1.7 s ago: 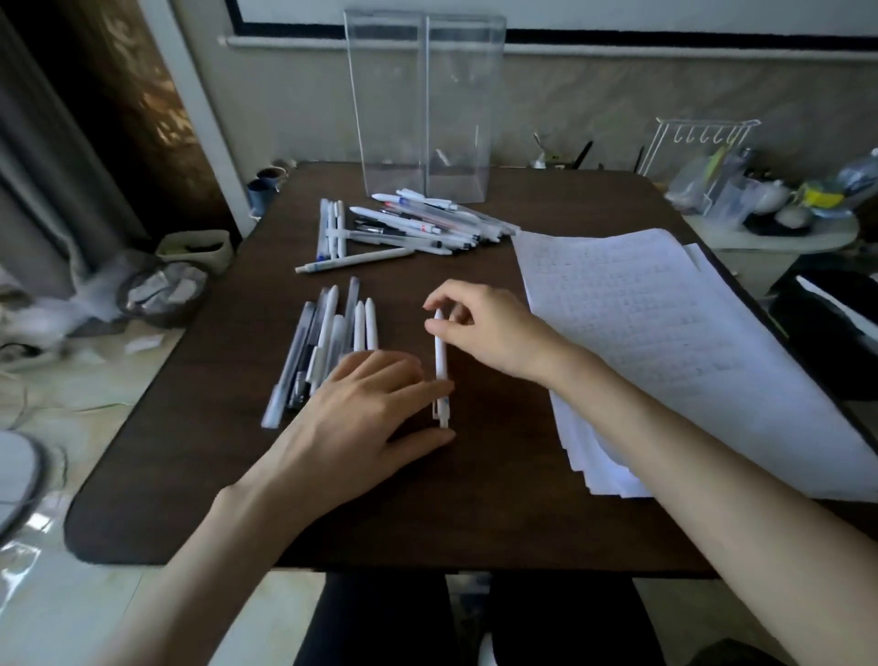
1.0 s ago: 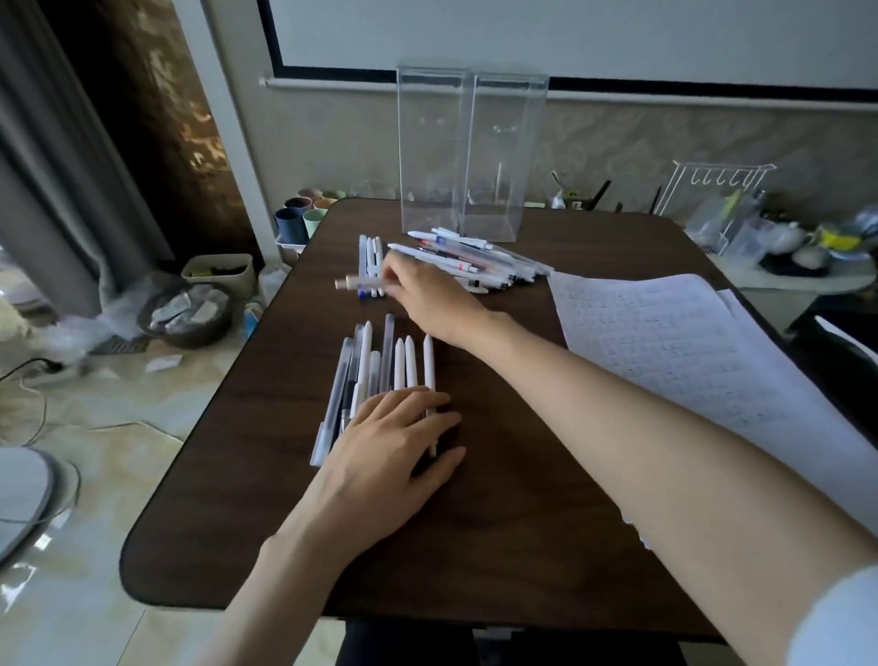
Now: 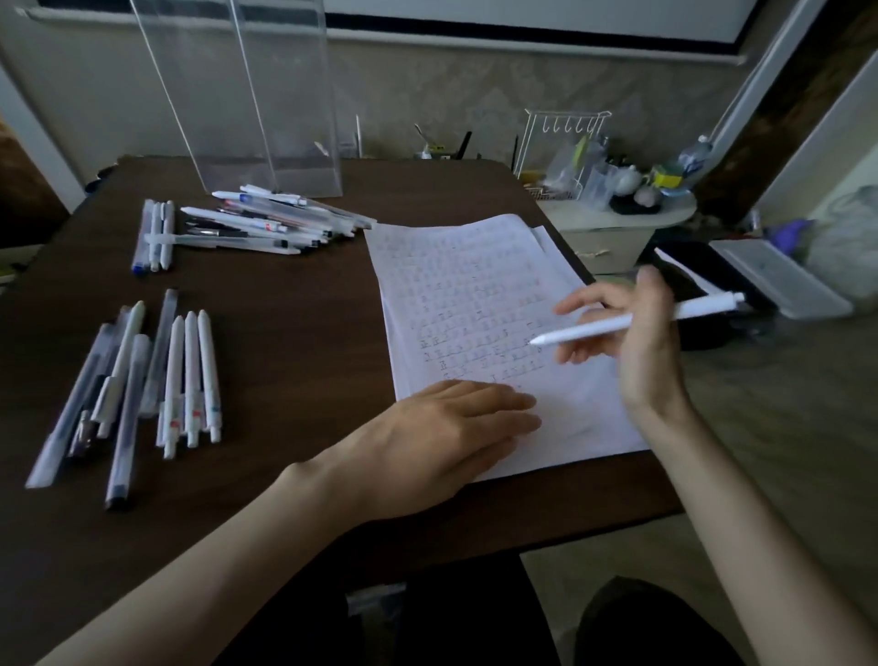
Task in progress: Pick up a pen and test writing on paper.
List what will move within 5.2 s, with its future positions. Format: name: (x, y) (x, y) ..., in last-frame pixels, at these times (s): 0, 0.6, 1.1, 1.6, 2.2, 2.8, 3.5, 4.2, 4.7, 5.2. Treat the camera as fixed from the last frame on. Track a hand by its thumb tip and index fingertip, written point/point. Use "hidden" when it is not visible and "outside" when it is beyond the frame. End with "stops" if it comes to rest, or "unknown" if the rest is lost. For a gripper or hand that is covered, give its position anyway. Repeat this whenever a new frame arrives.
white click pen with teal label: (637, 320) (620, 344) (619, 342) (617, 343) (534, 376) (486, 363) (245, 361) (250, 364) stops
frosted translucent gel pen: (213, 242) (213, 242) (213, 242) (213, 242) (213, 242) (213, 242) (220, 239) (358, 322) (531, 336) (540, 339)
left hand: (508, 441)/(532, 417) (496, 450)/(537, 421) (498, 450)/(532, 421) (499, 447)/(532, 422) (518, 467)/(527, 386) (488, 445)/(497, 392) (283, 402)/(277, 375) (308, 334)/(299, 301) (467, 356)/(465, 350) (495, 360)/(482, 366)
right hand: (624, 252)/(552, 305) (540, 350)/(571, 365) (542, 354)/(568, 367) (542, 359)/(571, 371) (528, 349)/(513, 315) (494, 350)/(485, 297) (271, 241)/(277, 231) (441, 313)/(443, 305) (493, 338)/(497, 343) (499, 332)/(491, 351)

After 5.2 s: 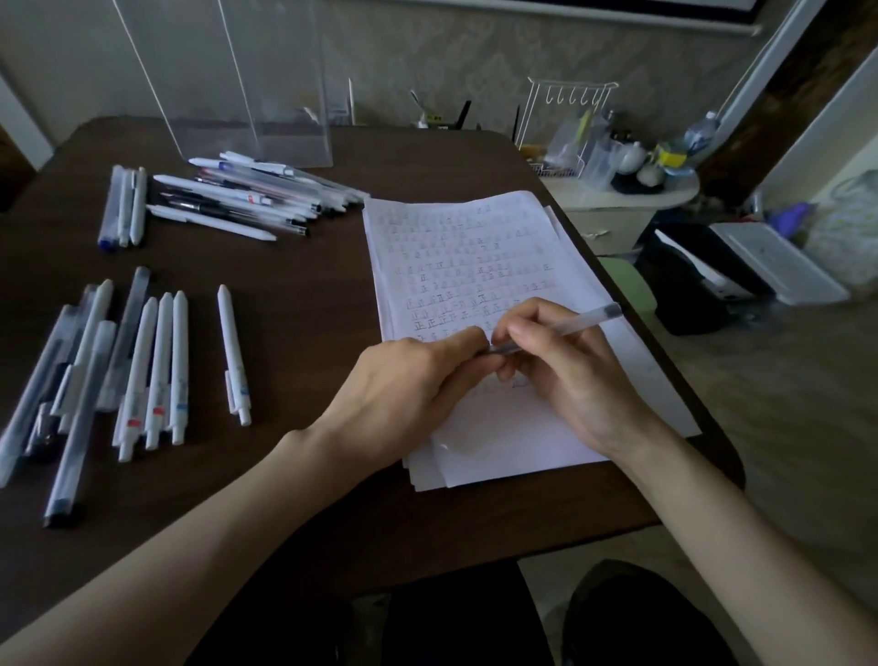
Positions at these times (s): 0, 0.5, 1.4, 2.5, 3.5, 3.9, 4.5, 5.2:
frosted translucent gel pen: (549, 332) (636, 328) (624, 334) (582, 291) (505, 266) (203, 298) (193, 342) (193, 342)
white click pen with blue label: (211, 222) (211, 222) (211, 222) (211, 222) (211, 222) (211, 222) (222, 221) (507, 314)
left hand: (499, 354)/(483, 358) (506, 399)/(478, 317) (492, 391)/(476, 331) (451, 337)/(443, 319) (428, 322)/(423, 311) (239, 332)/(231, 303) (261, 369)/(241, 360) (487, 419)/(512, 398)
right hand: (503, 323)/(494, 343) (541, 323)/(562, 337) (558, 343)/(588, 360) (520, 255)/(503, 297) (454, 236)/(437, 302) (339, 187)/(344, 217) (260, 224)/(276, 235) (504, 313)/(511, 274)

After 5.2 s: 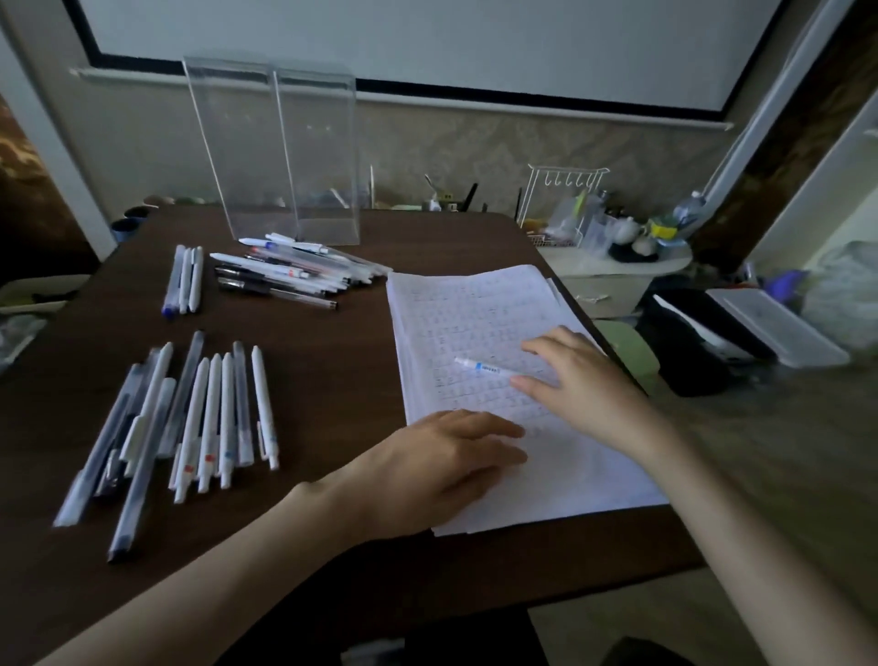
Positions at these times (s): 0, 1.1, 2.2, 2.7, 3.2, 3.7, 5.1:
white click pen with blue label: (514, 375) (610, 320) (562, 342) (563, 340) (560, 340) (491, 387) (302, 377)
white paper sheets with handwriting: (508, 384) (480, 364) (459, 358) stops
left hand: (499, 470)/(521, 452) (478, 488)/(493, 426) (503, 510)/(529, 428) (504, 511)/(529, 431) (503, 511)/(529, 430) (498, 477)/(512, 381) (335, 427)/(314, 394)
right hand: (512, 374)/(517, 339) (585, 285)/(579, 271) (505, 361)/(535, 373) (509, 362)/(538, 371) (508, 367)/(539, 373) (497, 357)/(483, 321) (334, 279)/(338, 285)

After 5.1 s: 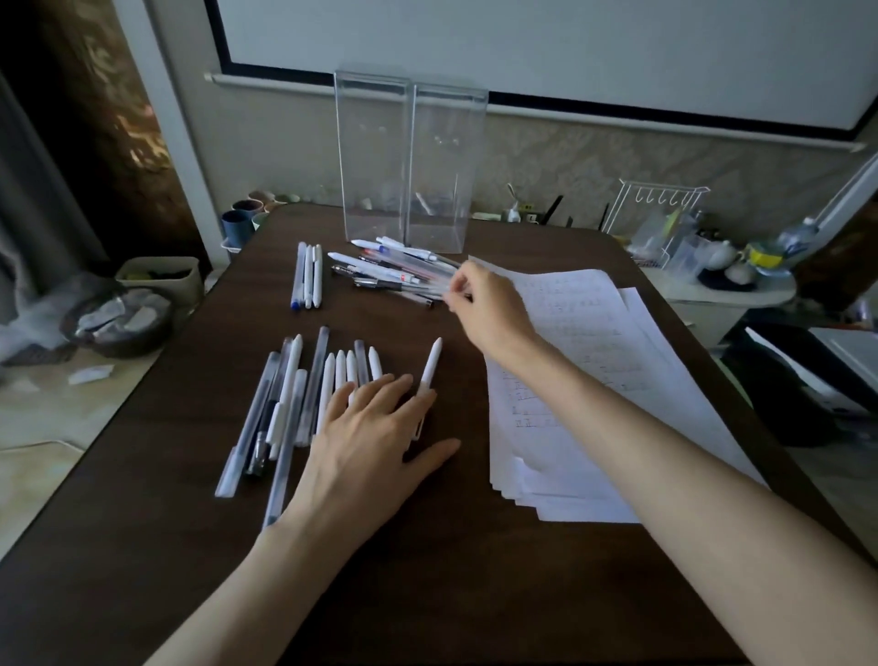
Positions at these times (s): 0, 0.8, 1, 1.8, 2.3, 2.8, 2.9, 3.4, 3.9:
clear pen with black grip: (401, 283) (663, 391) (688, 372) (715, 396) (717, 394) (725, 392) (729, 395) (721, 407) (695, 413)
clear pen cap with black clip: hidden (578, 406) (558, 411) (566, 431) (567, 431) (567, 429) (576, 429) (583, 409) (595, 420)
left hand: (457, 439)/(428, 402) (598, 411)/(572, 404) (612, 420)/(572, 380) (625, 485)/(612, 431) (627, 485)/(612, 432) (616, 464)/(612, 417) (586, 430)/(591, 386) (602, 422)/(584, 394) (602, 423)/(597, 406)
right hand: (450, 289)/(452, 295) (608, 405)/(596, 392) (645, 373)/(634, 378) (640, 393)/(673, 411) (647, 396)/(676, 412) (649, 395)/(680, 411) (642, 379)/(673, 406) (672, 360)/(642, 399) (630, 372)/(615, 413)

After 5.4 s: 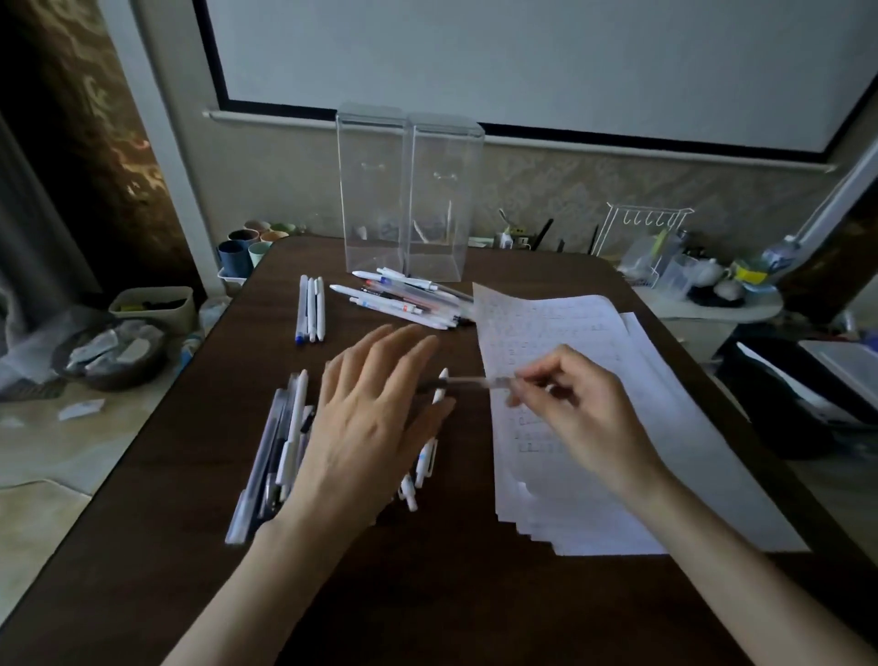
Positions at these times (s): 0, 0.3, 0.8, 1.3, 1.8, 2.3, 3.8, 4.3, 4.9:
clear labeled pen with black grip: (473, 383) (632, 413) (648, 432) (751, 408) (739, 419) (730, 417) (733, 413) (652, 392) (642, 390)
clear pen cap with black clip: hidden (580, 420) (596, 443) (578, 444) (594, 479) (602, 489) (567, 419) (549, 403) (572, 418)
left hand: (446, 397)/(433, 342) (582, 427)/(567, 415) (607, 448)/(573, 449) (630, 456)/(590, 404) (623, 514)/(626, 475) (620, 519)/(629, 485) (586, 439)/(569, 401) (561, 418)/(553, 398) (571, 420)/(560, 408)
right hand: (509, 387)/(511, 388) (699, 413)/(676, 407) (643, 428)/(623, 437) (708, 387)/(686, 398) (645, 411)/(676, 427) (646, 415)/(679, 435) (665, 369)/(643, 385) (599, 358)/(591, 398) (584, 378)/(596, 402)

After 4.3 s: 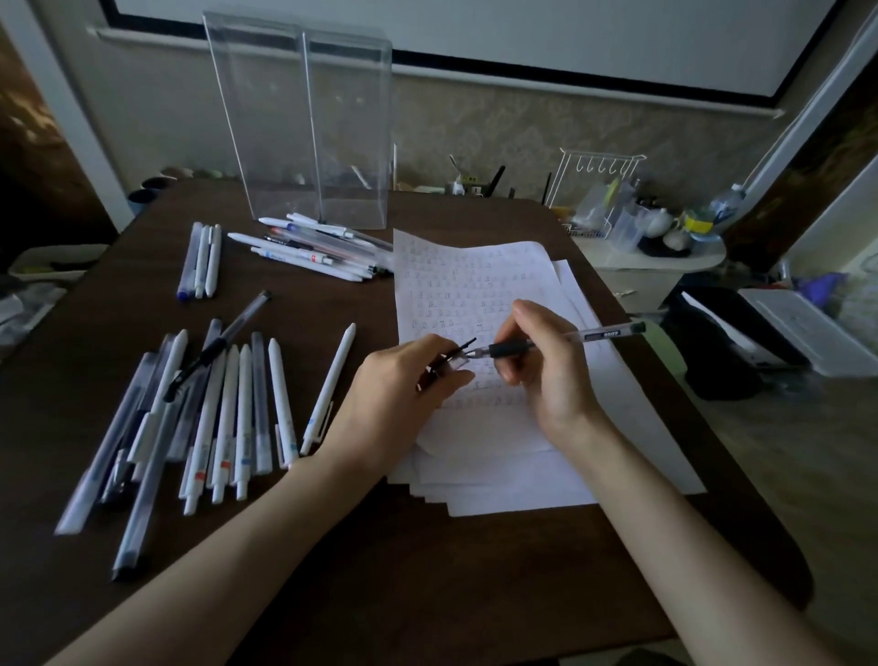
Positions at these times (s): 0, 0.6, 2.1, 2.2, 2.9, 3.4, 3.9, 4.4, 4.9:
clear labeled pen with black grip: (556, 341) (544, 337) (255, 333) (256, 335) (258, 349) stops
translucent red gel pen: hidden hidden (344, 231) (378, 265) (489, 348) (546, 372) (533, 373) (542, 364) (643, 364)
clear pen cap with black clip: (451, 357) (467, 370) hidden hidden hidden (203, 385) stops
left hand: (469, 373)/(463, 351) (472, 374)/(468, 361) (277, 355)/(266, 334) (326, 344)/(300, 295) (448, 348)/(432, 310) (484, 394)/(462, 382) (486, 394)/(467, 395) (502, 393)/(468, 352) (589, 450)/(565, 409)
right hand: (509, 306)/(497, 350) (491, 328)/(501, 353) (404, 243)/(409, 249) (423, 278)/(430, 279) (508, 352)/(509, 338) (505, 369)/(504, 378) (509, 382)/(504, 375) (539, 354)/(506, 364) (567, 347)/(575, 353)

